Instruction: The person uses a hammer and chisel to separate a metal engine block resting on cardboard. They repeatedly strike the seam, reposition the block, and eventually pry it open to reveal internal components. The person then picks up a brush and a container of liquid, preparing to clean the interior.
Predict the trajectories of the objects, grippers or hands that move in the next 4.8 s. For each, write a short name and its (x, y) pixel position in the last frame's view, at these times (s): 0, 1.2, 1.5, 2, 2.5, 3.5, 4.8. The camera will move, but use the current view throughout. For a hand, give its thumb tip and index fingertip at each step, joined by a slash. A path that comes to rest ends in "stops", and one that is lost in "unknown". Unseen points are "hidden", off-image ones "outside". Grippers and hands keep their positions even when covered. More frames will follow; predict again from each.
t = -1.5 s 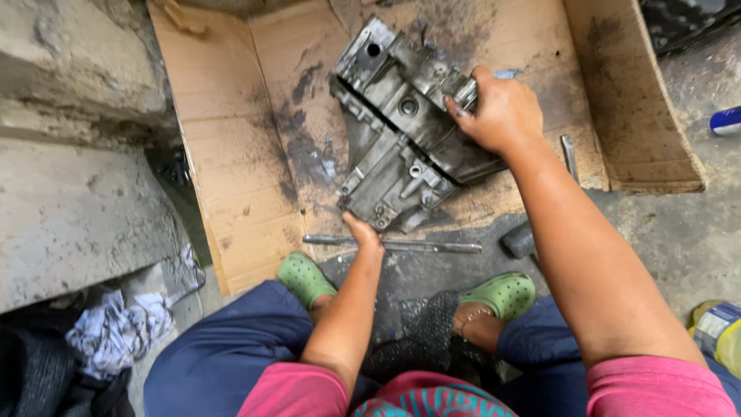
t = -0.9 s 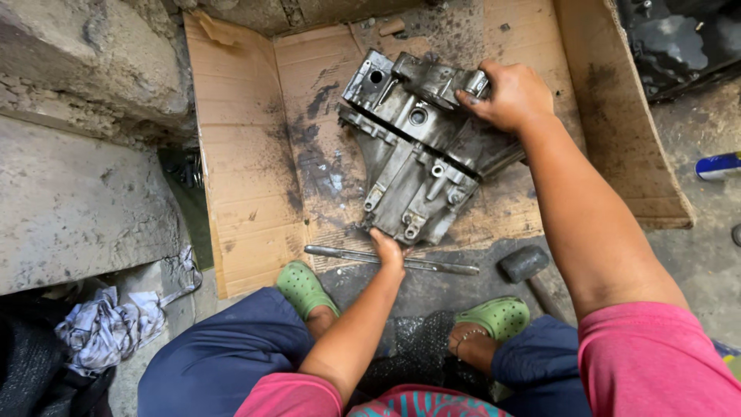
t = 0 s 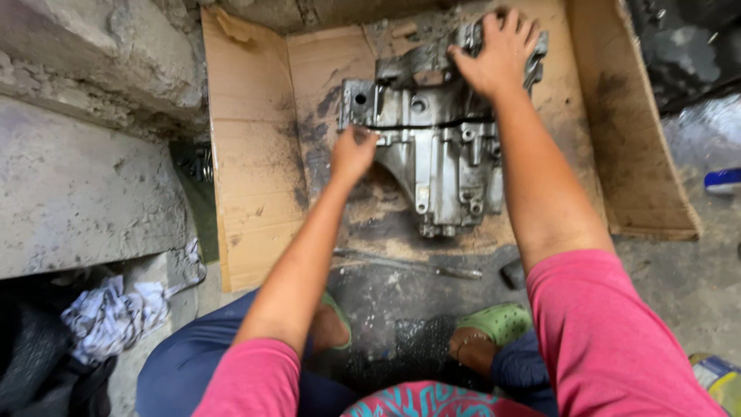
silver metal engine block: (440, 127) (426, 140) (428, 138) (434, 140) (421, 133) (423, 142) (422, 139)
left hand: (384, 124)/(364, 122) (398, 108)/(363, 104) (396, 116)/(366, 119) (407, 115)/(377, 118) (388, 121)/(358, 132) (400, 151)/(392, 81) (381, 128)/(366, 68)
right hand: (442, 42)/outside (358, 96)/(359, 35) (355, 126)/(342, 44) (517, 121)/(536, 148) (478, 106)/(531, 109) (423, 192)/(464, 170) (449, 217)/(466, 207)

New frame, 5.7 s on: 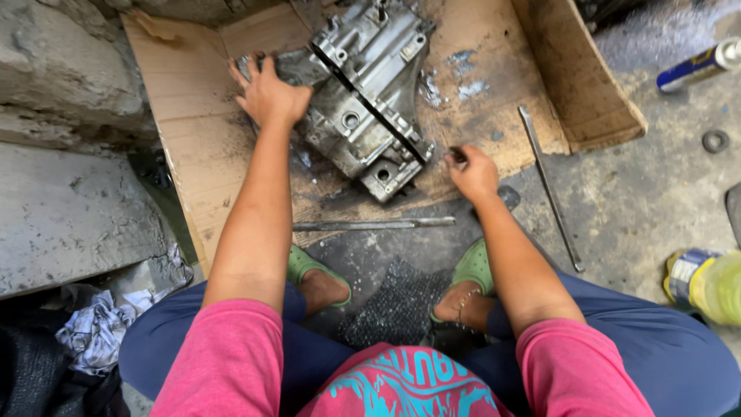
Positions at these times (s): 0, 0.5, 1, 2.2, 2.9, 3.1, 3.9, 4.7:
black rubber mallet: (505, 202) (511, 220) (483, 185) (417, 161) (411, 122) (403, 78) (412, 126) outside
left hand: (307, 89)/(270, 51) (309, 87)/(272, 56) (316, 86)/(276, 53) (323, 83)/(281, 48) (324, 88)/(285, 58) (326, 92)/(283, 60) stops
right hand: (441, 163)/(448, 155) (501, 231)/(527, 208) (485, 201)/(500, 197) (440, 177)/(454, 174) (440, 135)/(444, 126) (440, 104)/(447, 99) (441, 115)/(447, 107) outside

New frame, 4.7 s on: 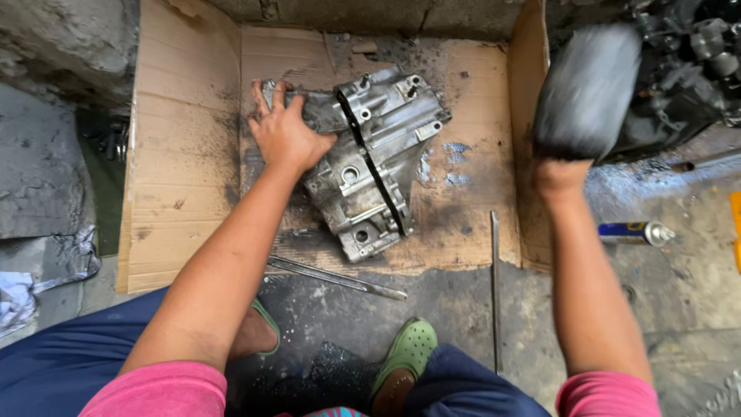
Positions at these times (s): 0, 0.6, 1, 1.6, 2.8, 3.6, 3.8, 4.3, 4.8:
black rubber mallet: (581, 104) (430, 138) (438, 136) (408, 164) (443, 176) (430, 223) (439, 161) (422, 235) (432, 228)
left hand: (336, 141)/(300, 98) (330, 140)/(299, 97) (330, 142)/(297, 100) (330, 139)/(295, 94) (327, 150)/(294, 108) stops
right hand: (541, 132)/(546, 121) (422, 163)/(444, 162) (417, 172)/(443, 165) (411, 170)/(430, 158) (437, 195)/(454, 187) (446, 192)/(452, 187) (446, 178)/(458, 183) (431, 245)/(441, 244) (434, 251)/(446, 250)

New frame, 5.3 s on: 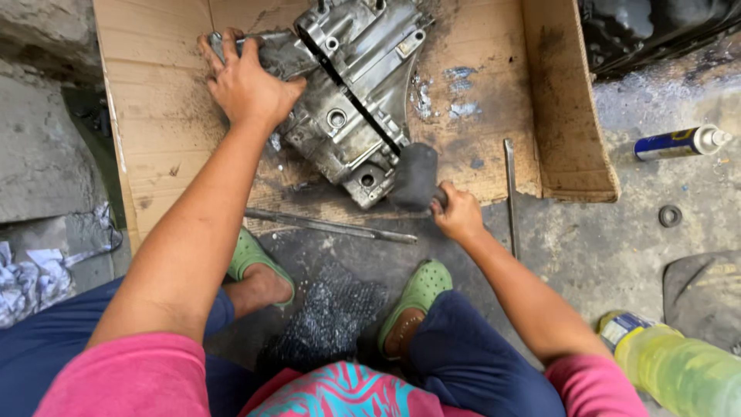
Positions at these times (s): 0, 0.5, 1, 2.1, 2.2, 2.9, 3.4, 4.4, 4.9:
silver metal engine block: (345, 93) (343, 94) (342, 92) (341, 93) (341, 95) (340, 87) (337, 88) (347, 116) (345, 98)
black rubber mallet: (424, 184) (440, 144) (433, 162) (434, 195) (469, 135) (429, 175) (407, 174) (505, 190) (505, 190)
left hand: (301, 82)/(254, 40) (296, 81)/(251, 40) (291, 84)/(248, 43) (283, 85)/(247, 47) (284, 84)/(247, 47) (285, 87)/(250, 46) (285, 81)/(246, 44) (294, 79)/(239, 45) (304, 80)/(249, 33)
right hand: (426, 202)/(435, 194) (437, 177)/(448, 185) (447, 185)/(455, 177) (445, 207)/(461, 204) (464, 173)/(478, 183) (436, 191)/(447, 185) (425, 192)/(438, 191) (384, 258)/(382, 245) (296, 225)/(293, 214)

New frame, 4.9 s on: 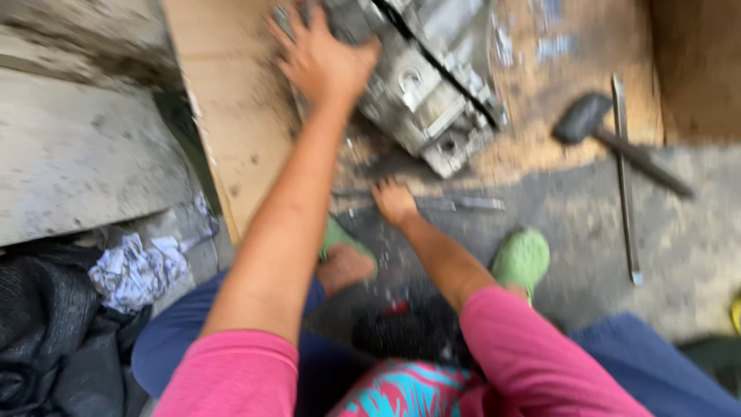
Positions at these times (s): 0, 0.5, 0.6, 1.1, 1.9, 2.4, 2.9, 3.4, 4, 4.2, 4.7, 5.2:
long steel chisel: (415, 200) (480, 199) (581, 189) (663, 221) (610, 156) (584, 160) (534, 168) (425, 258) (508, 248) (545, 249) (460, 266) (522, 249)
right hand: (370, 201)/(366, 190) (472, 204)/(471, 186) (547, 180)/(544, 190) (735, 245)/(652, 236) (607, 184)/(577, 193) (583, 183)/(558, 184) (510, 235)/(516, 200) (322, 368)/(384, 360) (484, 346)/(525, 334) (489, 347)/(521, 337) (401, 416)/(448, 373) (519, 354)/(554, 341)

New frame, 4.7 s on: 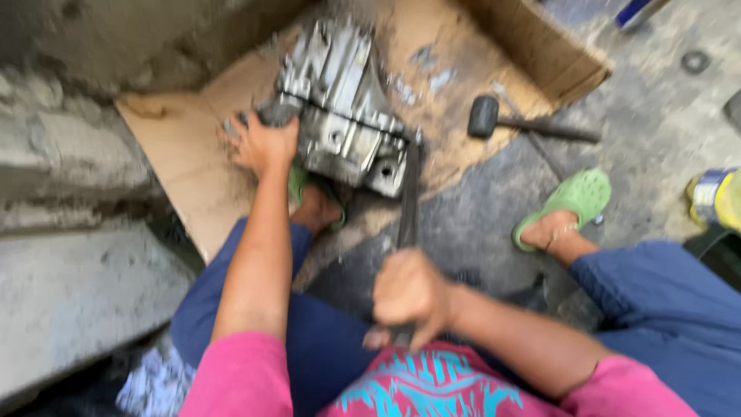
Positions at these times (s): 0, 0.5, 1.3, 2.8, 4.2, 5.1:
long steel chisel: (408, 232) (438, 196) (422, 221) (424, 213) (475, 120) (457, 128)
right hand: (393, 346)/(418, 301) (439, 246)/(470, 237) (402, 307)/(437, 281) (395, 294)/(428, 276) (503, 118)/(500, 151) (472, 122)/(478, 153)

